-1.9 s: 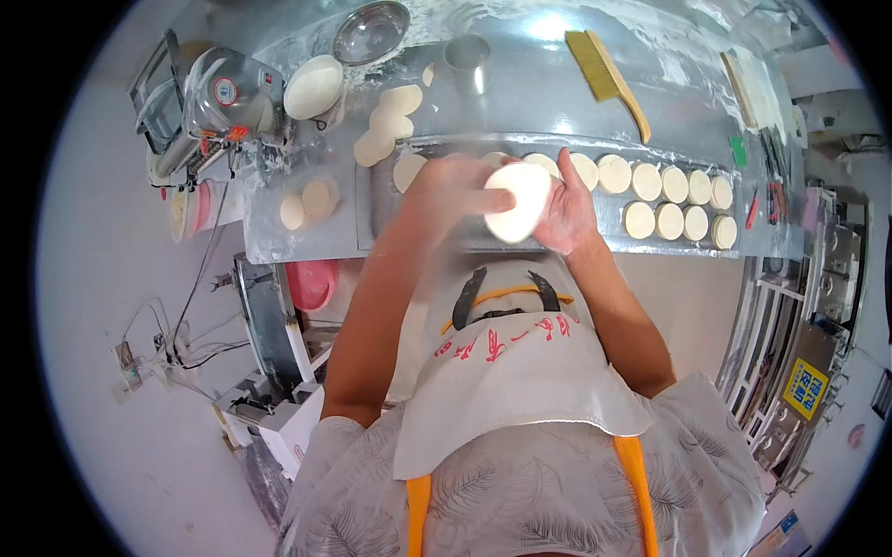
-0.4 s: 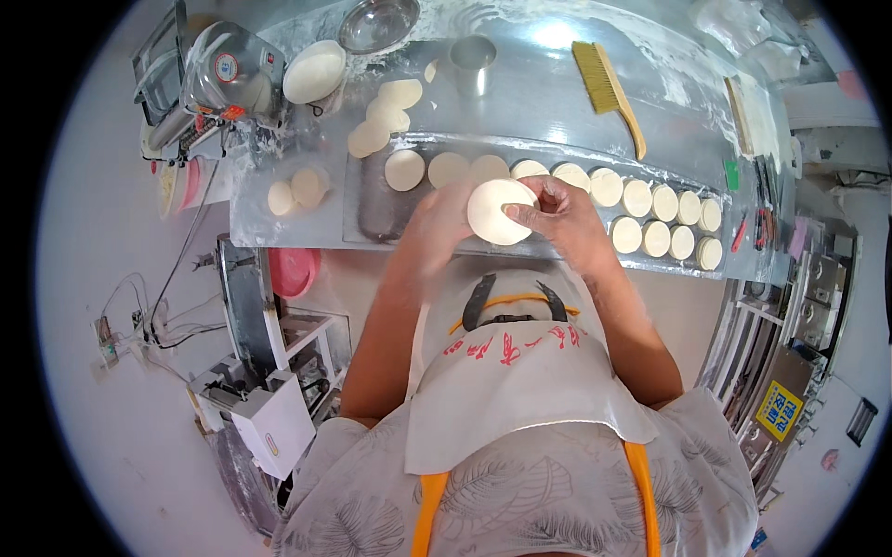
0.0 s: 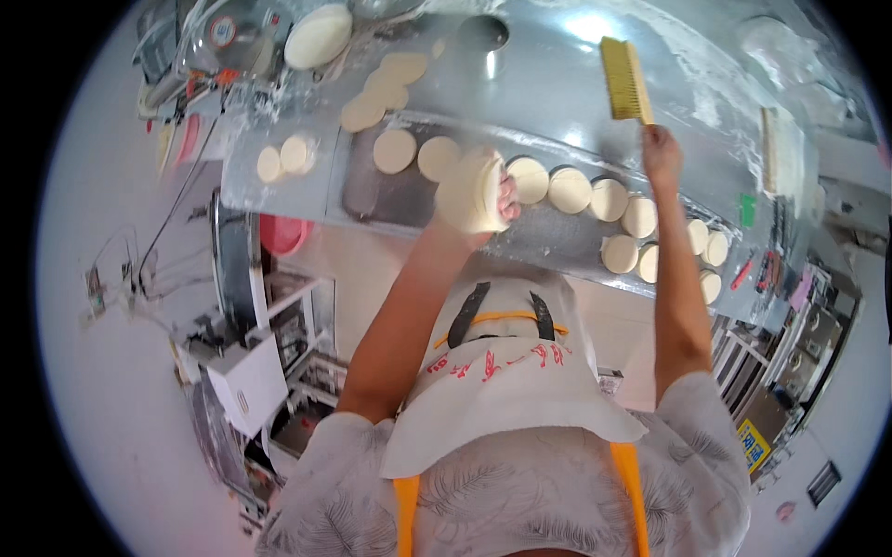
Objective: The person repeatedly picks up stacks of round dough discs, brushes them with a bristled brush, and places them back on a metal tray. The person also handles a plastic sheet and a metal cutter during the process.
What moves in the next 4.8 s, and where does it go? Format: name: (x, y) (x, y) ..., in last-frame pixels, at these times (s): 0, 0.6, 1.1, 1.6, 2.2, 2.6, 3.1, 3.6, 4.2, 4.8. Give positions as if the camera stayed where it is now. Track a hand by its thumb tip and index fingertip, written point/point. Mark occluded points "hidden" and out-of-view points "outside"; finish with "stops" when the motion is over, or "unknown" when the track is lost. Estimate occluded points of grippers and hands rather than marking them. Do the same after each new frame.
wooden brush with yellow bristles: (631, 92) (666, 106) (616, 151) (515, 225) (552, 175) (532, 129) (498, 188) (468, 162) (502, 244) (456, 161)
stack of round dough discs: (472, 192) (506, 161) (482, 148) (470, 106) (471, 103) (461, 106) (439, 101) (417, 111) (410, 97) (390, 117)
left hand: (482, 154)/(489, 179) (485, 119)/(511, 114) (476, 95)/(488, 101) (452, 66)/(480, 63) (451, 44)/(474, 53) (449, 46)/(469, 52) (431, 54)/(446, 56) (411, 45)/(432, 52) (400, 51)/(417, 51) (392, 55)/(419, 53)
right hand: (641, 126)/(646, 129) (677, 154)/(675, 154) (659, 262)/(658, 231) (562, 339)/(581, 307) (586, 298)/(607, 268) (563, 274)/(590, 238) (536, 328)/(565, 294) (519, 297)/(545, 260) (542, 350)/(567, 313) (516, 297)/(535, 259)

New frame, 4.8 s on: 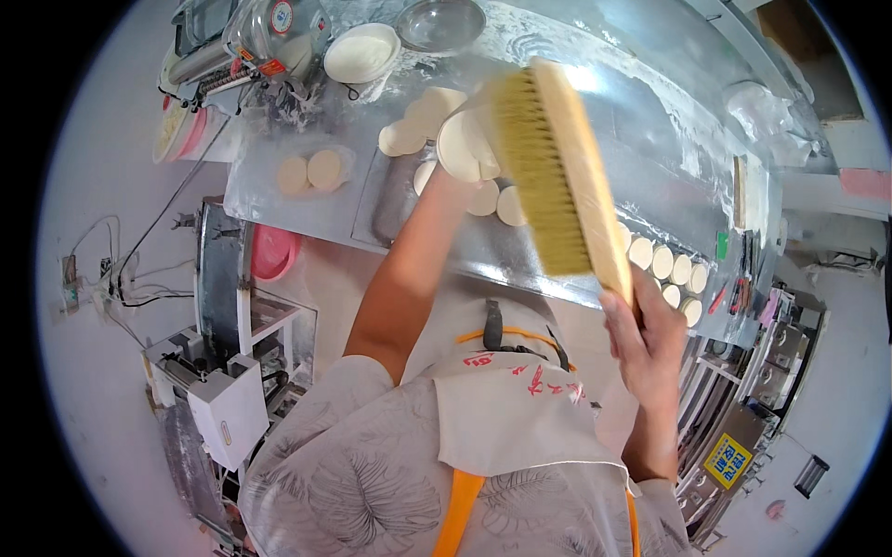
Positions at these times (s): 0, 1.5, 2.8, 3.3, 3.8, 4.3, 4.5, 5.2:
wooden brush with yellow bristles: (571, 195) (594, 204) (630, 151) stops
stack of round dough discs: (467, 145) (451, 149) (497, 175) (529, 193) (510, 213) (505, 231) (513, 247) (525, 261)
left hand: (480, 87)/(505, 92) (449, 95)/(455, 115) (518, 118)/(517, 145) (556, 126)/(559, 164) (508, 155)/(490, 167) (499, 267)/(509, 212) (506, 279)/(507, 228) (515, 271)/(513, 229)
right hand: (606, 306)/(615, 278) (627, 307)/(631, 281) (638, 169)/(625, 178) (627, 201)/(617, 196) (533, 216)/(519, 202) (517, 254)/(529, 212) (530, 272)/(544, 227) (548, 280)/(558, 258)

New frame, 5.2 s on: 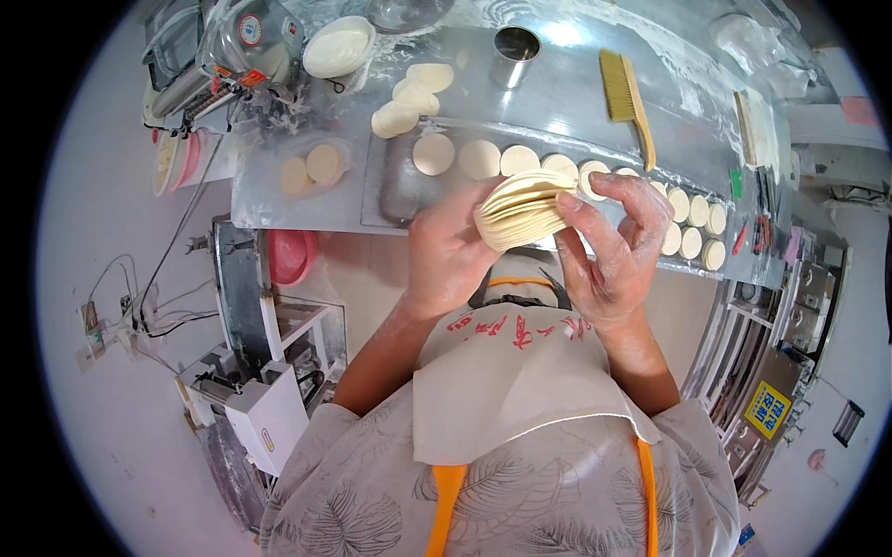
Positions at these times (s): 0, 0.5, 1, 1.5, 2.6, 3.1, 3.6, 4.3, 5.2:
stack of round dough discs: (525, 209) (522, 205) (479, 221) (406, 239) (291, 215) (269, 199) (291, 208) (269, 209) (271, 217)
small stack of round dough discs: hidden hidden hidden (472, 145) (328, 161) stops
left hand: (519, 223)/(510, 180) (512, 223)/(504, 178) (473, 237)/(472, 195) (395, 237)/(401, 226) (283, 220)/(291, 210) (271, 211)/(280, 192) (282, 220)/(290, 200) (277, 225)/(282, 203) (270, 225)/(282, 208)
right hand: (553, 225)/(556, 197) (552, 230)/(546, 208) (512, 245)/(486, 211) (477, 141)/(481, 130) (331, 158)/(338, 145) (273, 202)/(262, 181) (316, 130)/(322, 110) (273, 208)/(259, 191) (283, 228)/(264, 213)

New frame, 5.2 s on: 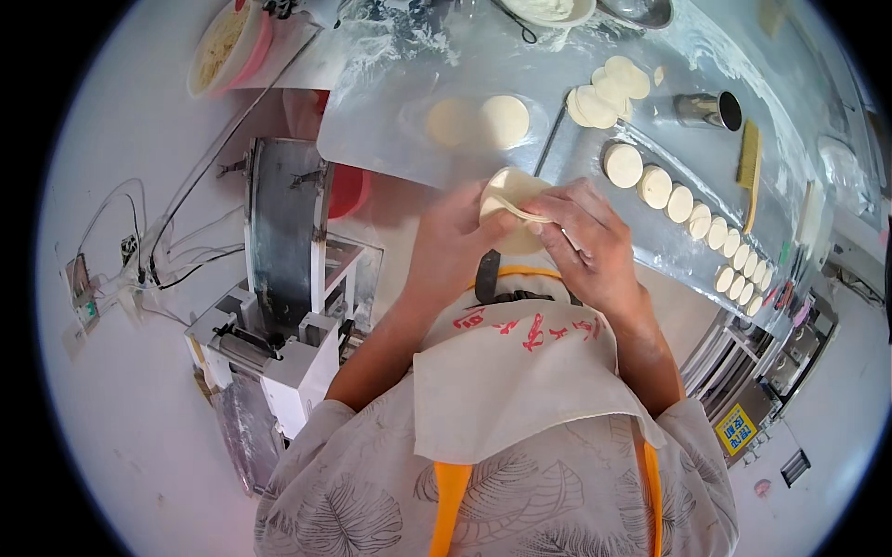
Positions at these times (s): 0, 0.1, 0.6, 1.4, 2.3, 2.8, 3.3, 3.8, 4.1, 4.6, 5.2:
stack of round dough discs: (514, 206) (507, 201) (430, 209) (425, 182) (478, 188) (513, 144) (488, 149) (455, 123) (456, 119) (456, 119) hidden
left hand: (507, 216)/(511, 190) (488, 211)/(502, 183) (433, 211)/(430, 201) (420, 189)/(423, 174) (459, 181)/(469, 171) (453, 174)/(463, 177) (450, 132)/(478, 136) (455, 127)/(455, 143) (435, 122)/(418, 141) (414, 143)/(412, 152) (455, 117)/(464, 110)
right hand: (545, 234)/(535, 211) (543, 248)/(538, 225) (556, 116)/(557, 105) (464, 156)/(445, 131) (586, 119)/(595, 105) (518, 142)/(519, 138) (496, 148)/(500, 137) (464, 110)/(468, 104) (495, 99)/(500, 79) (562, 134)/(563, 135) (523, 101)/(514, 95)

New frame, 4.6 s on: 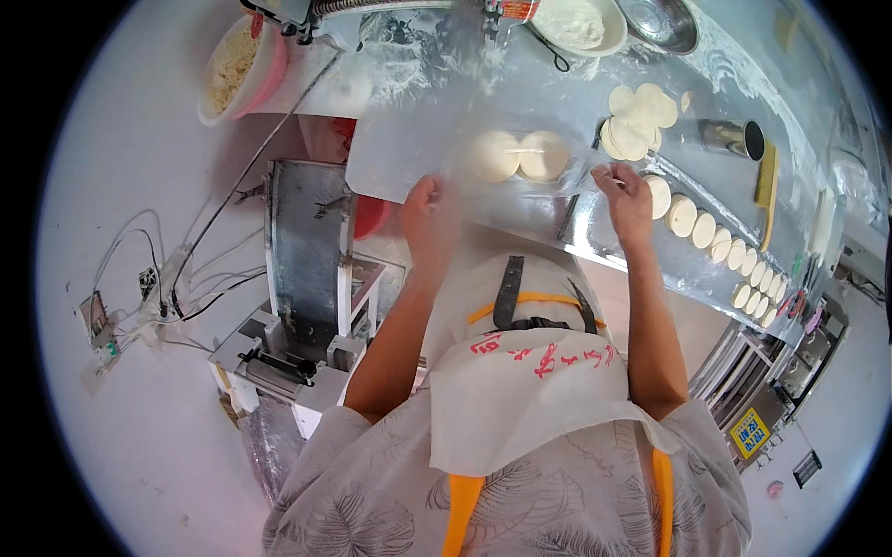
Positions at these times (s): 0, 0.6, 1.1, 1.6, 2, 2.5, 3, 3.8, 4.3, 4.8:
clear plastic bag of dough discs: (519, 157) (529, 165) (525, 168) (524, 170) (525, 164) (522, 159) (480, 128) (454, 95) stops
left hand: (453, 182)/(450, 190) (500, 162)/(509, 155) (526, 142)/(530, 139) (519, 143)/(522, 140) (500, 134)/(504, 134) (517, 177)/(523, 154) (457, 120)/(460, 111) (628, 216)/(641, 204) (660, 216)/(660, 209) (658, 206)/(653, 204)
right hand: (599, 172)/(599, 172) (568, 146)/(557, 138) (534, 146)/(525, 147) (530, 160)/(527, 159) (546, 168)/(546, 163) (586, 188)/(581, 180) (620, 227)/(613, 223) (690, 274)/(684, 271) (725, 289)/(720, 285) (729, 293)/(724, 290)

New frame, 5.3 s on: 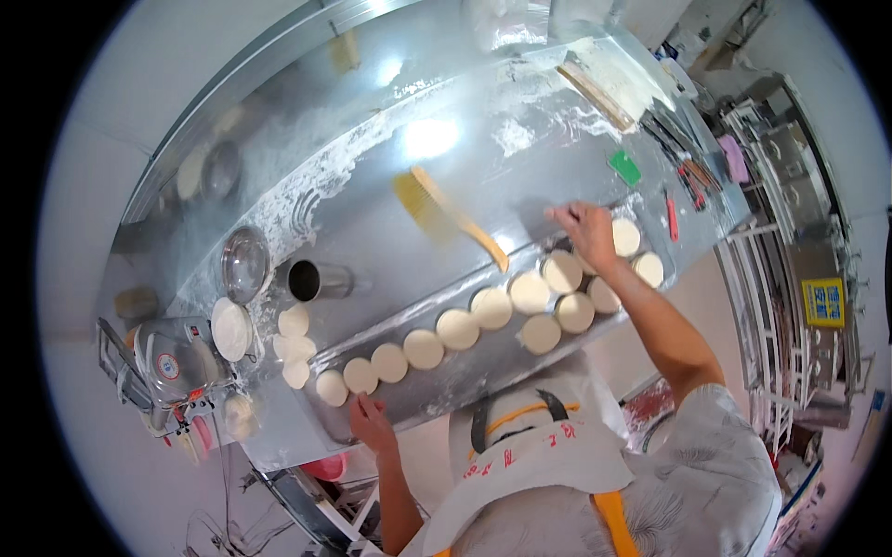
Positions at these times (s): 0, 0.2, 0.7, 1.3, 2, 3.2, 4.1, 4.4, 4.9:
empty clear plastic bag: (507, 21) (507, 21) (492, 37) (521, 51) (571, 339) (571, 377) (566, 377) (577, 363) (595, 363)
left hand: (366, 397)/(368, 397) (419, 412)/(421, 412) (506, 404)/(504, 401) (553, 313)/(540, 309) (554, 348)/(561, 343) (537, 404)/(540, 390) (520, 398)/(506, 394) (603, 370)/(588, 359) (609, 365)/(612, 357)
right hand: (553, 210)/(565, 216) (538, 91)/(539, 82) (508, 48)/(508, 44) (533, 102)/(528, 101) (609, 269)/(585, 280) (600, 320)/(589, 319) (605, 322)/(602, 323) (603, 354)/(605, 345) (616, 363)/(610, 353)

